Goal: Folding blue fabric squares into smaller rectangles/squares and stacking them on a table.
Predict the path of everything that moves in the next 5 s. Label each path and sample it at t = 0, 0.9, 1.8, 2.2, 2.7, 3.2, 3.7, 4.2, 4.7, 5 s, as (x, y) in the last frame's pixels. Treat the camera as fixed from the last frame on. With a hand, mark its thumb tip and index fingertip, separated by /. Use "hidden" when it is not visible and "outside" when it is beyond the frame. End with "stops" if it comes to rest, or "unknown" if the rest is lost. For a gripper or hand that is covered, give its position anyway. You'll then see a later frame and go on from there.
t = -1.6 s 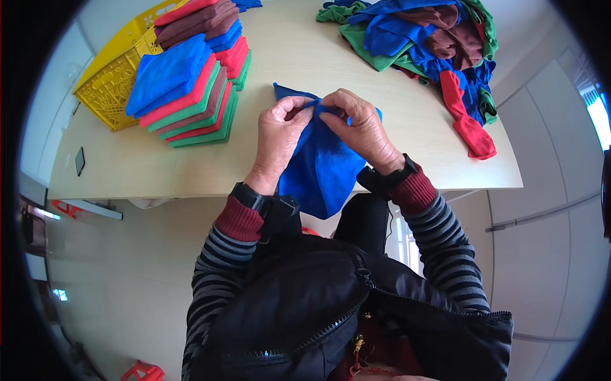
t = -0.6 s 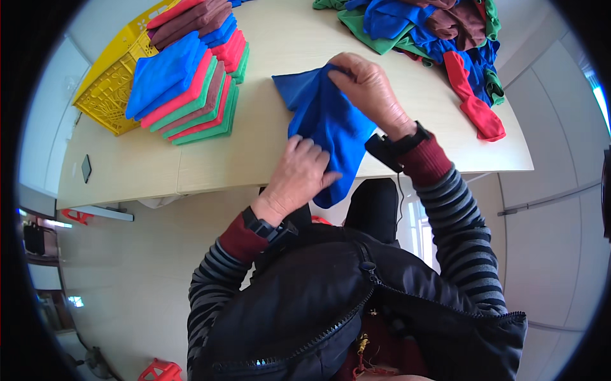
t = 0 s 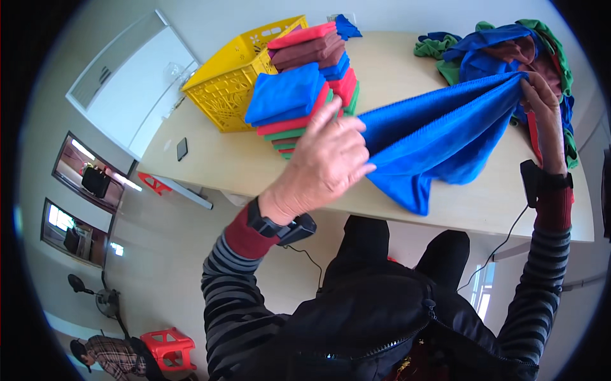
blue microfiber cloth: (441, 138) (476, 118) (455, 115) (425, 114) (436, 176) (432, 177) (428, 178) (426, 183) stops
left hand: (365, 170)/(360, 158) (357, 67)/(355, 55) (333, 46)/(335, 43) (349, 7)/(350, 7) (429, 142)/(429, 137) (374, 202)/(377, 195) (371, 213)/(375, 208) (369, 218)/(374, 213) stops
right hand: (525, 82)/(519, 74) (567, 91)/(559, 86) (543, 88)/(540, 94) (510, 138)/(502, 134) (482, 211)/(481, 209) (488, 215)/(491, 203) (490, 214)/(491, 201) (492, 214)/(489, 206) stops

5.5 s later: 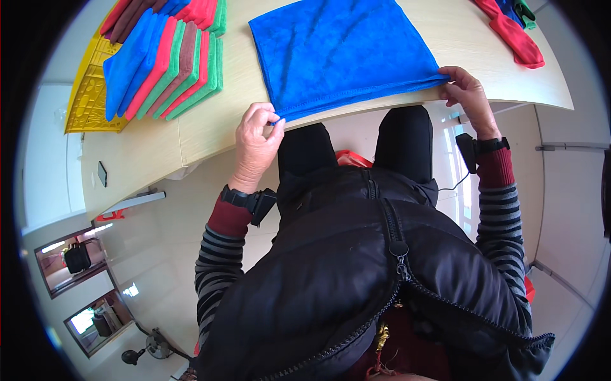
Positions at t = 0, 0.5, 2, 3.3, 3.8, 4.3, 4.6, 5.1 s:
blue microfiber cloth: (342, 52) (337, 25) (350, 31) (342, 52) (350, 53) (360, 51) stops
left hand: (281, 121)/(274, 119) (248, 77)/(237, 76) (269, 96)/(270, 91) (271, 64)/(264, 47) (278, 61)/(270, 50) (280, 62)/(276, 46) (282, 60)/(285, 42) (279, 60)/(285, 44)
right hand: (446, 82)/(437, 71) (453, 36)/(447, 31) (444, 77)/(440, 73) (339, 68)/(331, 40) (335, 78)/(325, 49) (407, 52)/(404, 29) (338, 55)/(332, 32) (401, 24)/(405, 6)

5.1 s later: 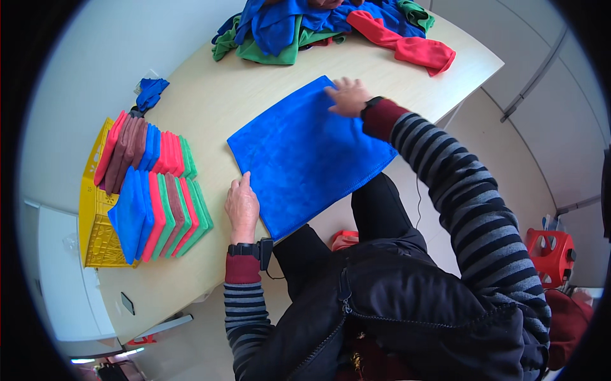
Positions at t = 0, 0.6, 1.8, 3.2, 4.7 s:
blue microfiber cloth: (305, 154) (308, 154) (303, 159) (302, 159) (291, 172)
left hand: (248, 189)/(247, 174) (248, 189)/(248, 174) (258, 148)/(244, 135) (295, 196)/(278, 174) (270, 237)/(265, 227)
right hand: (325, 112)/(322, 92) (327, 101)/(330, 84) (301, 169)/(295, 141) (362, 141)/(363, 116) (349, 153)/(351, 128)

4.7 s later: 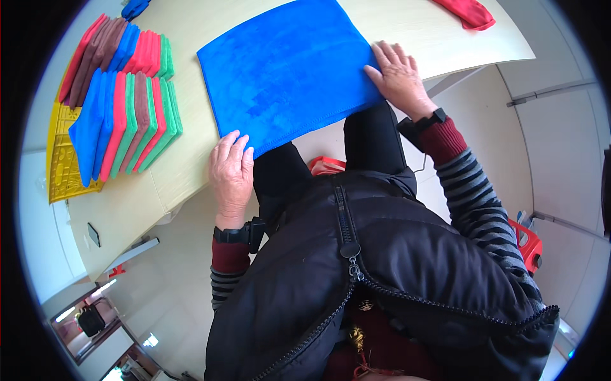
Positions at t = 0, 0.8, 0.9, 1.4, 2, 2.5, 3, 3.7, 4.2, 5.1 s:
right hand: (359, 69)/(367, 43) (338, 45)/(346, 23) (329, 41)/(338, 16) (291, 39)/(296, 15) (257, 46)/(257, 24) unknown

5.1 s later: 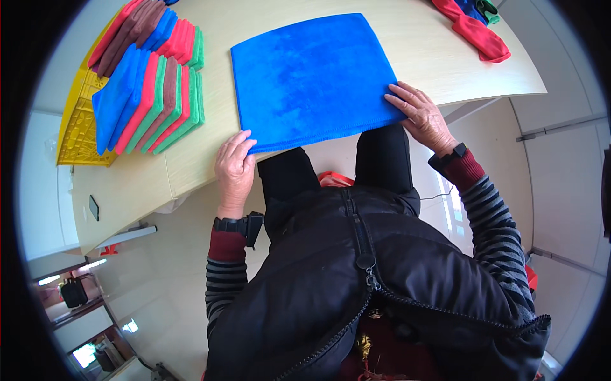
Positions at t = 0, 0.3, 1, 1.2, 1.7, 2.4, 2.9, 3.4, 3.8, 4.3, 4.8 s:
blue microfiber cloth: (315, 81) (313, 82) (303, 77) (303, 78) (302, 81) (304, 85) (306, 85) stops
left hand: (246, 153)/(252, 141) (248, 157)/(251, 146) (224, 85)/(225, 87) (231, 84)/(230, 86) (232, 98)/(230, 105) (234, 110)/(227, 114) (235, 107)/(227, 112) (234, 101)/(226, 108) (238, 104)/(228, 109) (236, 84)/(221, 84) (238, 87)/(225, 88)
right hand: (403, 116)/(386, 95) (410, 111)/(398, 99) (376, 42)/(373, 43) (359, 37)/(359, 40) (369, 52)/(369, 56) (380, 68)/(384, 67) (385, 67)/(390, 67) (387, 65)/(392, 65) (380, 66)/(389, 67) (369, 46)/(379, 50) (376, 47)/(386, 47)

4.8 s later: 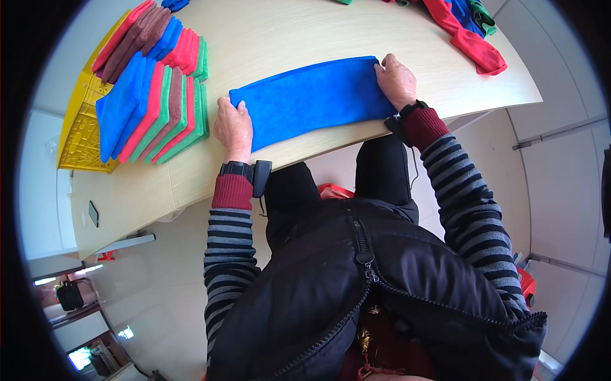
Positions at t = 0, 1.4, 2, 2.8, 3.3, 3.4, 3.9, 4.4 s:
left hand: (241, 102)/(229, 102) (257, 108)/(242, 90) (270, 98)/(257, 80) (269, 121)/(258, 100) (250, 151)/(240, 133) (251, 153)/(241, 135) (244, 151)/(235, 140) (236, 153)/(231, 147)
right hand: (376, 64)/(385, 63) (347, 87)/(349, 61) (352, 72)/(359, 54) (364, 97)/(370, 75) (410, 115)/(413, 102) (404, 118)/(406, 107) (400, 114)/(403, 109) (398, 113)/(400, 109)

